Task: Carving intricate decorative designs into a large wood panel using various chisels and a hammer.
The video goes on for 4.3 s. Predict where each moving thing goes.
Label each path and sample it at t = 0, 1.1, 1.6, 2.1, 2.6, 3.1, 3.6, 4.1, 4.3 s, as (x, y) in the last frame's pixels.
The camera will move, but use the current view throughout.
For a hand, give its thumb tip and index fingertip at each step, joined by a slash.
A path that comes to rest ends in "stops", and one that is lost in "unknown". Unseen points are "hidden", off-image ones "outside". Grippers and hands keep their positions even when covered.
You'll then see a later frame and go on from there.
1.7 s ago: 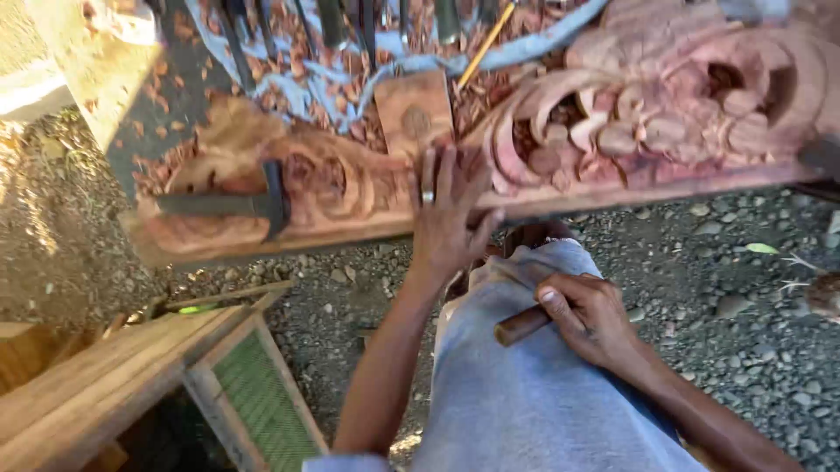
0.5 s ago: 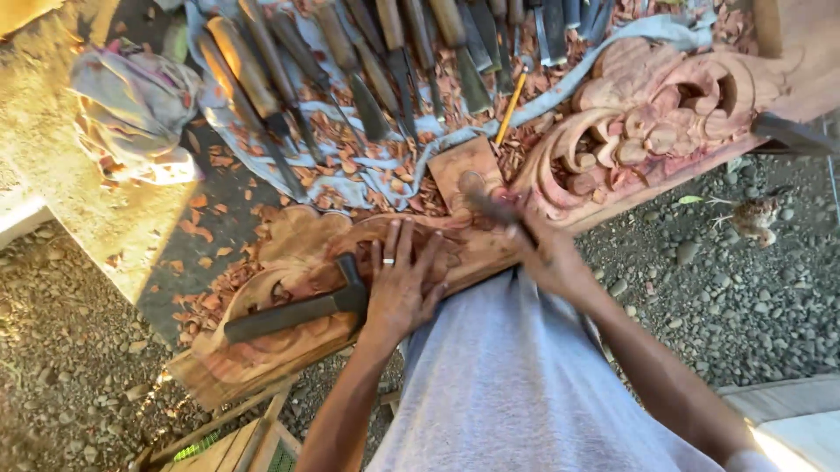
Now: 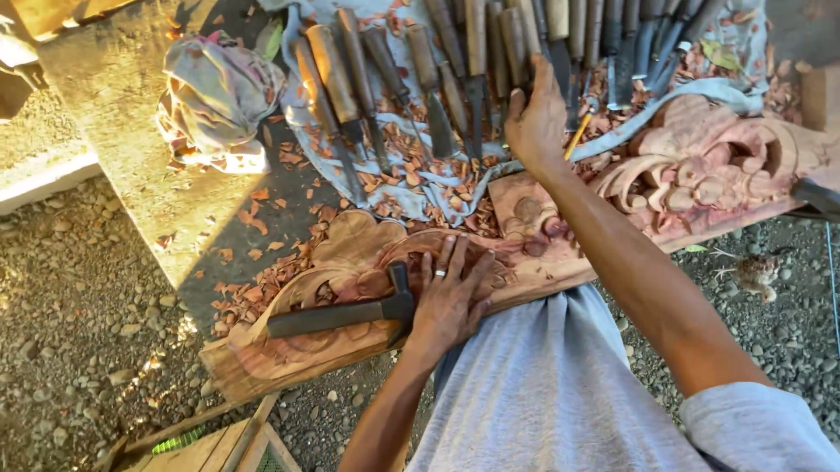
brown-handled chisel: (517, 68) (484, 95) (484, 95) (484, 95) (484, 95) (484, 95) hidden hidden hidden
claw hammer: (364, 312) (336, 313) (313, 308) (287, 317) stops
bunch of wood-handled chisels: (440, 79) (440, 79) (440, 79) (440, 79) (440, 79) (440, 79) (437, 74) (392, 81) (388, 72)
left hand: (486, 302)/(490, 254) (407, 328)/(375, 293) (381, 305)/(358, 281) (365, 145)/(355, 146) (396, 136)/(378, 129) (367, 177)/(359, 176) (496, 61)/outside (428, 54)/(419, 2) (437, 46)/outside
right hand: (524, 87)/(539, 57) (640, 78)/(637, 64) (617, 169)/(622, 161) (643, 189)/(660, 175) (656, 199)/(648, 202) (633, 202)/(650, 186) (634, 196)/(656, 191) (632, 199)/(653, 192) (637, 197)/(659, 188)

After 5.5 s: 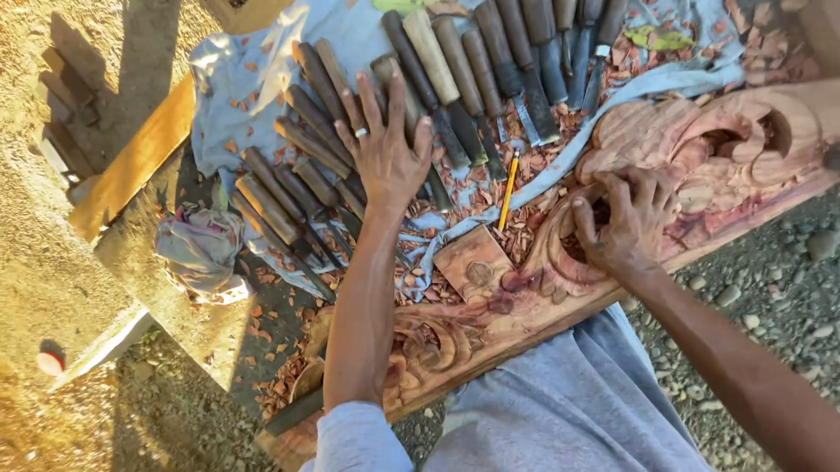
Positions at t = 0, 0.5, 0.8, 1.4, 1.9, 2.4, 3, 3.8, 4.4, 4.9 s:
dark-handled flat chisel: (427, 94) (421, 95) (423, 97) (364, 85) (431, 340) (637, 397) (616, 373) (615, 373) (611, 376) (594, 360)
left hand: (429, 116)/(394, 69) (432, 119)/(440, 122) (442, 128)/(441, 131) (395, 78)/(390, 56) (457, 341)/(438, 323) (661, 419)/(629, 400) (640, 405)/(615, 386) (639, 404)/(627, 392) (625, 401)/(612, 388) (610, 435)/(619, 454)
right hand: (578, 201)/(598, 176) (578, 202)/(599, 176) (578, 205)/(599, 179) (587, 199)/(591, 182) (611, 202)/(614, 183) (645, 429)/(611, 402) (603, 385)/(610, 360) (592, 371)/(604, 356) (587, 367)/(597, 357) (583, 364)/(595, 348)

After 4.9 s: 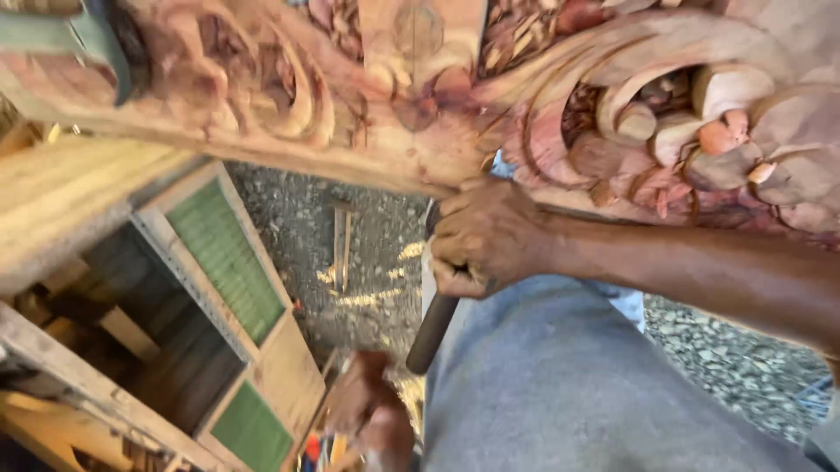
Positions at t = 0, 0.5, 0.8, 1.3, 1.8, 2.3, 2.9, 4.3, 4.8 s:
dark-handled flat chisel: (453, 275) (447, 275) (442, 276) (466, 286) (470, 281) (467, 284) (425, 223) (461, 278) (436, 229)
left hand: (390, 395)/(395, 387) (399, 365)/(398, 370) (387, 355)/(386, 363) (456, 348)/(451, 309) (463, 337)/(461, 309) (460, 328)/(456, 304) (383, 287)/(426, 250) (442, 326)/(442, 297) (388, 270)/(417, 234)
right hand: (437, 271)/(467, 264) (438, 263)/(467, 257) (424, 262)/(461, 256) (436, 300)/(472, 281) (441, 283)/(474, 276) (439, 271)/(472, 270) (433, 255)/(430, 223) (439, 256)/(474, 267) (429, 213)/(447, 213)

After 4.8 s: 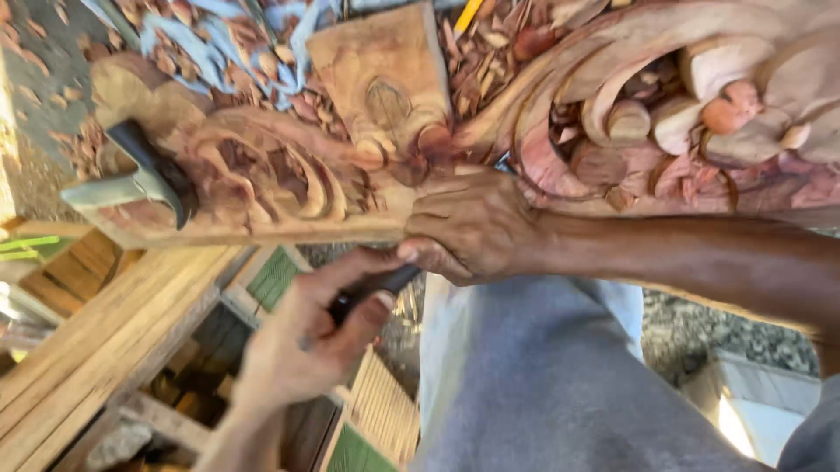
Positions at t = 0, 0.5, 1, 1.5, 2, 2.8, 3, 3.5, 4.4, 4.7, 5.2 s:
dark-handled flat chisel: (417, 257) (481, 317) (486, 314) (472, 303) (442, 319) (489, 331) (477, 351) (440, 324) (485, 324) (478, 317) (425, 267)
left hand: (382, 304)/(402, 265) (477, 389)/(469, 343) (478, 368)/(477, 333) (459, 354)/(460, 325) (402, 376)/(447, 325) (484, 375)/(482, 345) (451, 394)/(442, 356) (429, 388)/(418, 350) (478, 363)/(477, 337) (469, 356)/(471, 330) (381, 312)/(419, 266)
right hand: (403, 246)/(426, 238) (450, 338)/(489, 314) (452, 322)/(491, 303) (441, 298)/(475, 293) (423, 270)/(446, 260) (474, 355)/(498, 310) (492, 396)/(473, 338) (520, 394)/(485, 371) (460, 325)/(493, 300) (457, 319)/(490, 296) (432, 266)/(439, 244)

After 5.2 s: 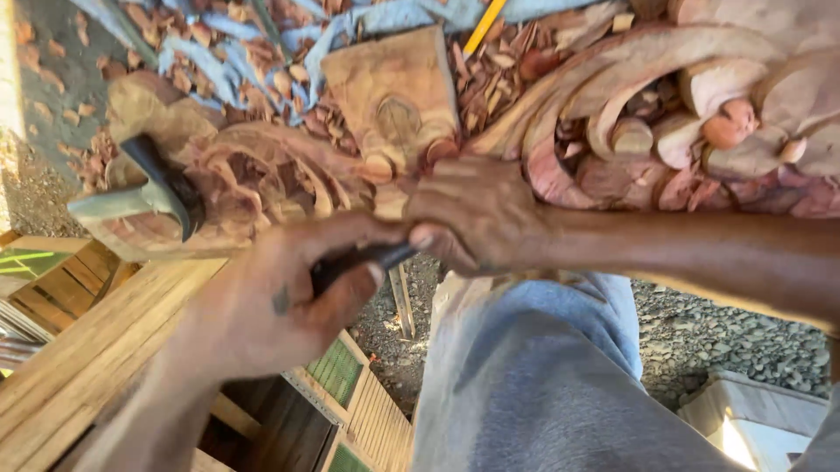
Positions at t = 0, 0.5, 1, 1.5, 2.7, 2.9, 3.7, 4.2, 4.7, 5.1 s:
dark-handled flat chisel: (413, 246) (460, 317) (467, 316) (459, 302) (460, 311) (463, 311) (455, 302) (449, 297) (449, 279) (418, 224)
left hand: (371, 289)/(407, 245) (456, 364)/(453, 342) (459, 358)/(456, 331) (445, 347)/(444, 322) (452, 361)/(448, 331) (455, 361)/(450, 330) (441, 345)/(439, 319) (426, 342)/(428, 307) (423, 329)/(422, 300) (369, 269)/(410, 230)
right hand: (419, 244)/(428, 228) (437, 340)/(468, 303) (440, 315)/(477, 293) (435, 294)/(468, 281) (432, 312)/(472, 293) (433, 312)/(475, 294) (428, 292)/(464, 282) (424, 282)/(455, 273) (422, 276)/(459, 265) (420, 246)/(419, 218)

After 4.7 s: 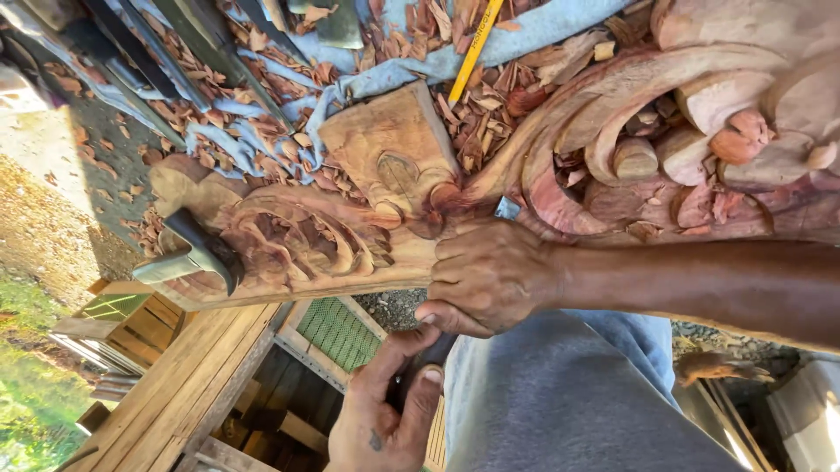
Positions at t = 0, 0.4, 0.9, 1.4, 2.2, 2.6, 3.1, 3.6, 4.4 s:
dark-handled flat chisel: (453, 315) (408, 270) (460, 355) (476, 338) (473, 333) (458, 316) (459, 331) (465, 452) (647, 419)
left hand: (431, 368)/(429, 336) (356, 325)/(394, 281) (450, 416)/(454, 381) (470, 388)/(467, 354) (461, 383)/(457, 347) (445, 365)/(445, 332) (436, 378)/(437, 341) (405, 471)/(453, 424) (554, 249)/(541, 222)
right hand: (421, 318)/(461, 300) (413, 291)/(416, 255) (446, 397)/(473, 351) (448, 340)/(486, 324) (444, 323)/(483, 313) (439, 306)/(471, 300) (432, 324)/(467, 311) (477, 464)/(469, 373) (630, 386)/(650, 391)

